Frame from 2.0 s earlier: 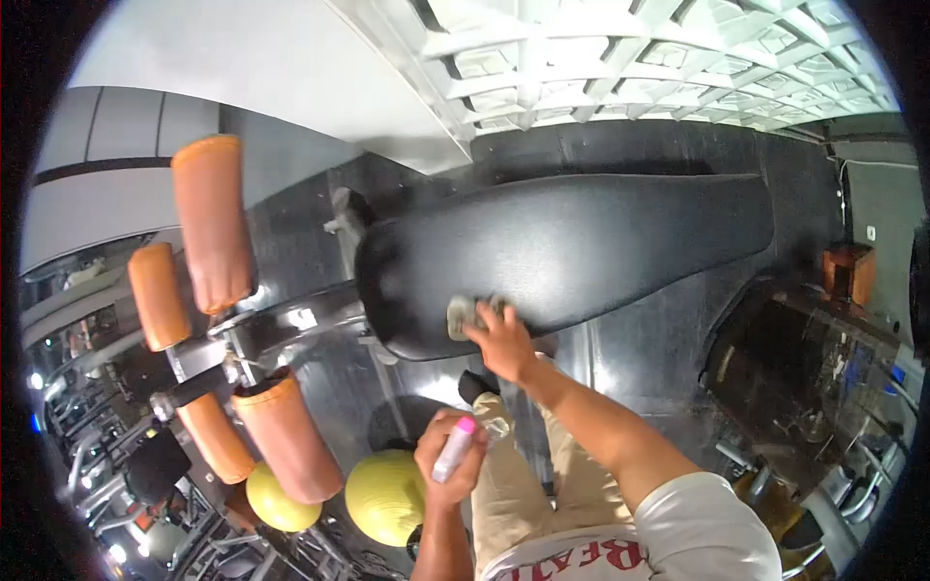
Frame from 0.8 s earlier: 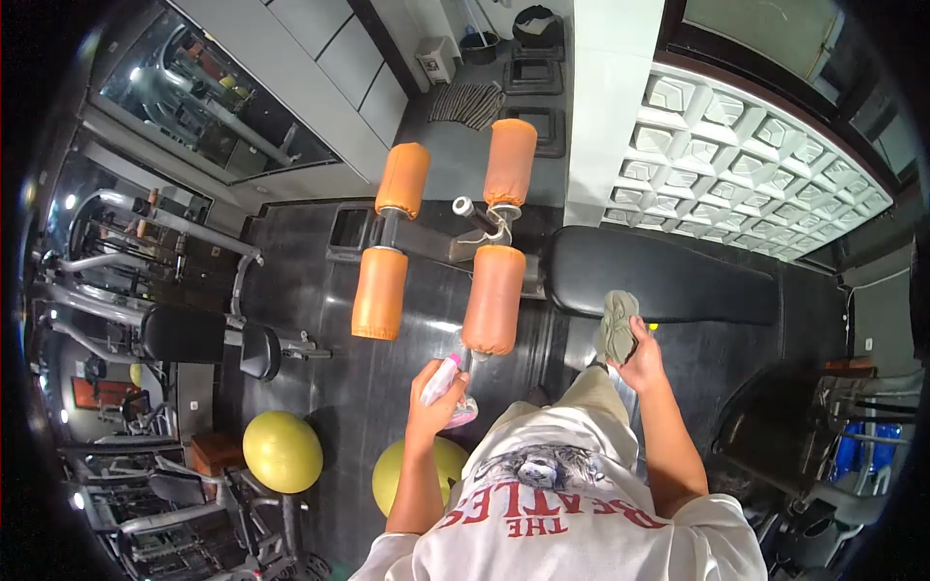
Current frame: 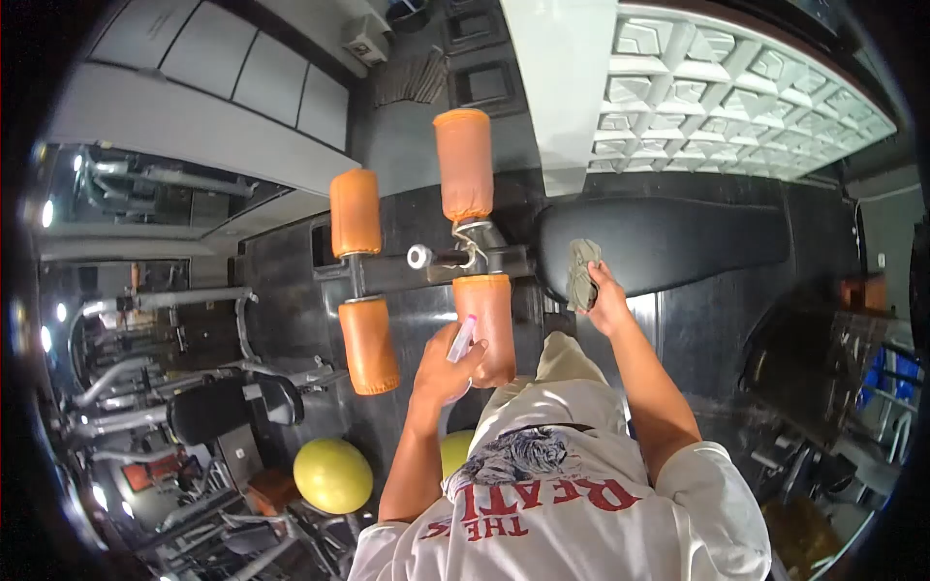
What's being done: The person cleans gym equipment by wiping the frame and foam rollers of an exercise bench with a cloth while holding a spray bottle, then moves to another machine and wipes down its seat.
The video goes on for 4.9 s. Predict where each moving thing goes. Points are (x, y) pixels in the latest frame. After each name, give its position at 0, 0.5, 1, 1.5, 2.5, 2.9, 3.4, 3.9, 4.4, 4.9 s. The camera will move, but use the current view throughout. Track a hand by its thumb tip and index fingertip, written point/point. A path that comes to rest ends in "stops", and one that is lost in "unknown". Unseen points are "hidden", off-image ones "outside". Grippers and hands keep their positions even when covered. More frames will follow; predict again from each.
clear spray bottle with pink nozzle: (462, 353) (547, 318) (552, 319) (539, 313) (510, 296) (511, 290) (513, 288) (513, 291) (504, 302) (499, 308)
gray-green cleaning cloth: (581, 275) (609, 299) (603, 292) (584, 265) (489, 258) (474, 259) (483, 258) (501, 250) (520, 250) (516, 245)
left hand: (483, 345)/(468, 342) (546, 293)/(531, 293) (545, 291)/(535, 297) (550, 310)/(538, 300) (508, 313)/(492, 292) (510, 308)/(496, 280) (513, 304)/(496, 281) (510, 307)/(492, 282) (495, 310)/(482, 295) (488, 319)/(475, 295)
right hand: (591, 264)/(583, 261) (616, 291)/(610, 288) (610, 286)/(603, 284) (583, 263)/(585, 263) (484, 274)/(484, 259) (477, 273)/(473, 260) (483, 274)/(473, 264) (493, 259)/(495, 246) (512, 263)/(513, 252) (508, 265)/(513, 248)

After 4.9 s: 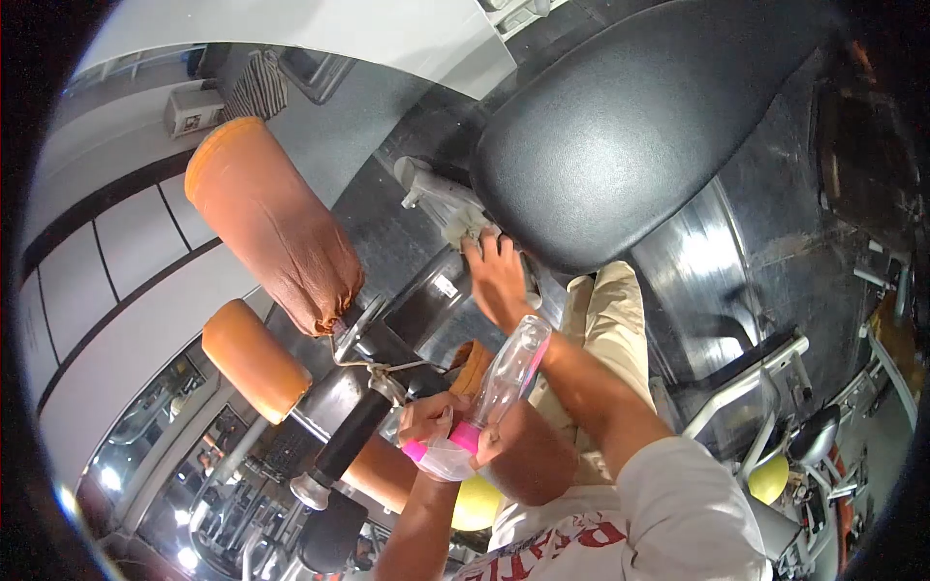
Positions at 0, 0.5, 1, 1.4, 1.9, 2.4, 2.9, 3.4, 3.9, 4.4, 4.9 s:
clear spray bottle with pink nozzle: (497, 392) (495, 393) (496, 398) (495, 396) (493, 390) (493, 408) outside outside outside (399, 575) (326, 570)
gray-green cleaning cloth: (469, 229) (440, 244) (440, 249) (463, 240) (471, 261) (604, 358) (710, 489) (557, 580) outside (517, 579) (421, 571)
left hand: (490, 421)/(447, 406) (476, 423)/(456, 397) (497, 429)/(462, 425) (499, 428)/(465, 424) (491, 426)/(448, 409) (495, 416)/(456, 412) outside outside/(348, 571) outside (399, 573)/(398, 563) (341, 577)/(336, 571)
right hand: (477, 269)/(467, 238) (442, 272)/(429, 255) (447, 273)/(433, 258) (481, 276)/(458, 257) (489, 300)/(472, 282) (617, 350)/(600, 344) (746, 476)/(714, 457) outside/(551, 568) outside/(516, 575) outside/(526, 572) outside/(429, 565)

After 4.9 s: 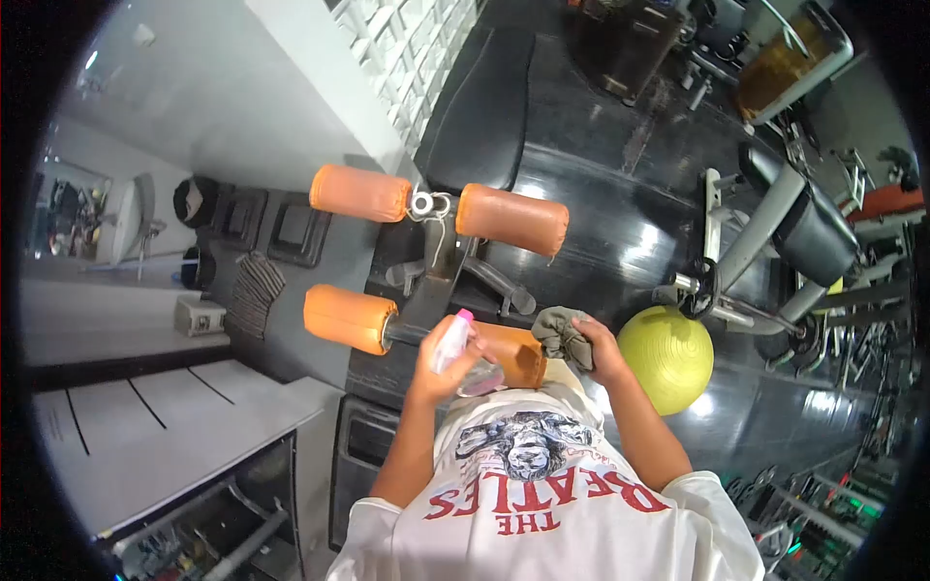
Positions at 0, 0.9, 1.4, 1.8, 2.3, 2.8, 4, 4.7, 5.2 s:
clear spray bottle with pink nozzle: (466, 362) (443, 340) (416, 305) (411, 291) (412, 277) (417, 273) (425, 209) (434, 206) (435, 206)
gray-green cleaning cloth: (561, 336) (587, 307) (556, 320) (547, 322) (528, 311) (516, 304) (478, 274) (520, 195) (472, 190)
left hand: (483, 345)/(474, 336) (460, 301)/(449, 310) (443, 259)/(429, 272) (442, 248)/(427, 261) (443, 243)/(428, 254) (447, 245)/(432, 256) (448, 200)/(438, 193) stops
right hand: (574, 318)/(556, 314) (606, 292)/(585, 284) (575, 307)/(558, 297) (569, 312)/(554, 300) (545, 298)/(537, 289) (530, 291)/(522, 283) (478, 275)/(476, 264) (520, 208)/(521, 192) (472, 214)/(470, 200)

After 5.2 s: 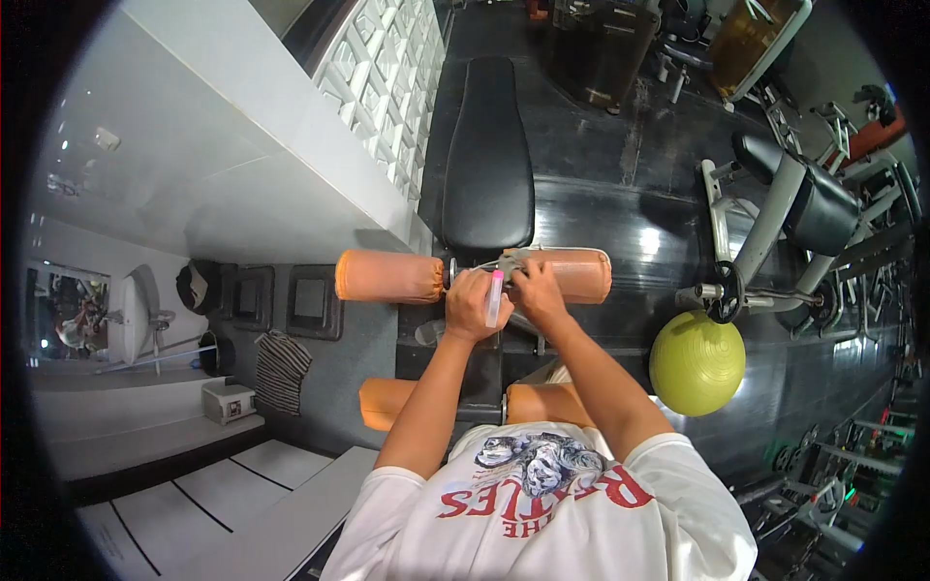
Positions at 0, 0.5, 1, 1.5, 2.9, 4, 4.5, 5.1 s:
gray-green cleaning cloth: (514, 264) (565, 280) (516, 248) (572, 257) (553, 264) (568, 272) (525, 242) (526, 270)
right hand: (519, 289)/(514, 275) (568, 308)/(564, 293) (526, 267)/(517, 251) (572, 275)/(571, 258) (562, 289)/(556, 279) (571, 297)/(566, 280) (533, 264)/(524, 243) (535, 290)/(532, 273)

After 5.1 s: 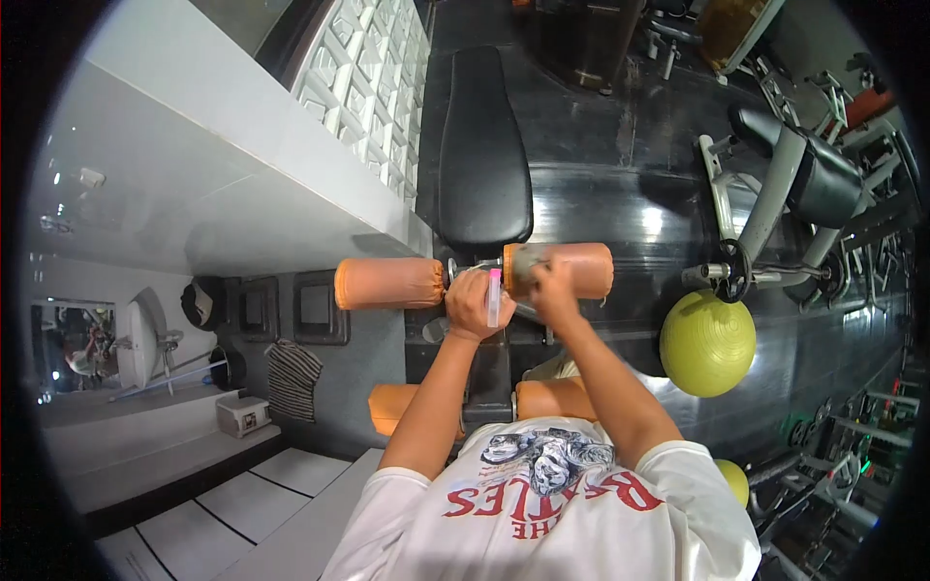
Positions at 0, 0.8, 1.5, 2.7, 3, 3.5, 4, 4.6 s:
clear spray bottle with pink nozzle: (494, 301) (495, 302) (495, 300) (496, 300) (496, 299) (496, 300) (476, 370) (466, 486)
gray-green cleaning cloth: (526, 266) (551, 269) (574, 229) (593, 264) (530, 276) (605, 312) (603, 374) (598, 404)
left hand: (502, 293)/(494, 285) (500, 297)/(490, 289) (501, 295)/(492, 287) (501, 295)/(491, 289) (502, 295)/(491, 288) (502, 298)/(492, 293) (496, 358)/(488, 358) (488, 467)/(479, 470)
right hand: (537, 286)/(532, 270) (556, 293)/(546, 277) (572, 250)/(574, 231) (590, 286)/(588, 271) (547, 303)/(532, 286) (599, 325)/(608, 321) (600, 378)/(609, 370) (620, 393)/(605, 379)

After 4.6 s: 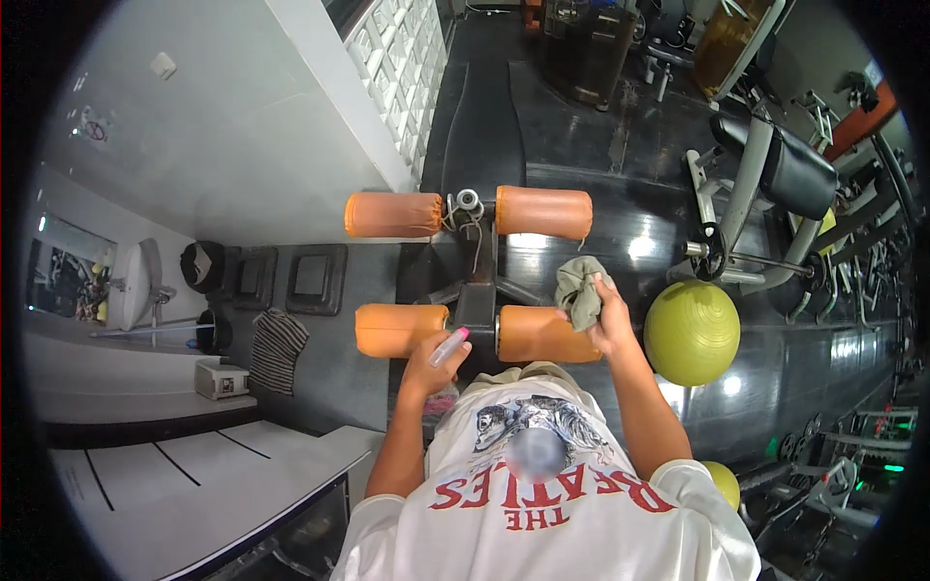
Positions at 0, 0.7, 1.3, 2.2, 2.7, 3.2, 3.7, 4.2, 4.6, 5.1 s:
clear spray bottle with pink nozzle: (443, 370) (458, 458) (447, 444) (394, 364) (400, 341) (412, 352) (408, 361) (433, 372) (441, 391) (456, 423)
gray-green cleaning cloth: (578, 290) (574, 342) (571, 344) (552, 334) (522, 335) (501, 333) (518, 339) (566, 343) (621, 345) (548, 299)
left hand: (469, 344)/(459, 355) (478, 445)/(465, 454) (467, 437)/(451, 443) (388, 334)/(395, 339) (393, 325)/(396, 321) (417, 332)/(417, 334) (411, 339)/(411, 339) (444, 354)/(442, 355) (450, 369)/(448, 369) (464, 404)/(459, 404)
right hand: (598, 274)/(584, 266) (578, 332)/(578, 323) (571, 339)/(579, 326) (550, 353)/(550, 330) (529, 356)/(527, 332) (512, 354)/(510, 330) (516, 356)/(516, 332) (563, 361)/(570, 342) (607, 364)/(615, 349) (550, 319)/(548, 296)

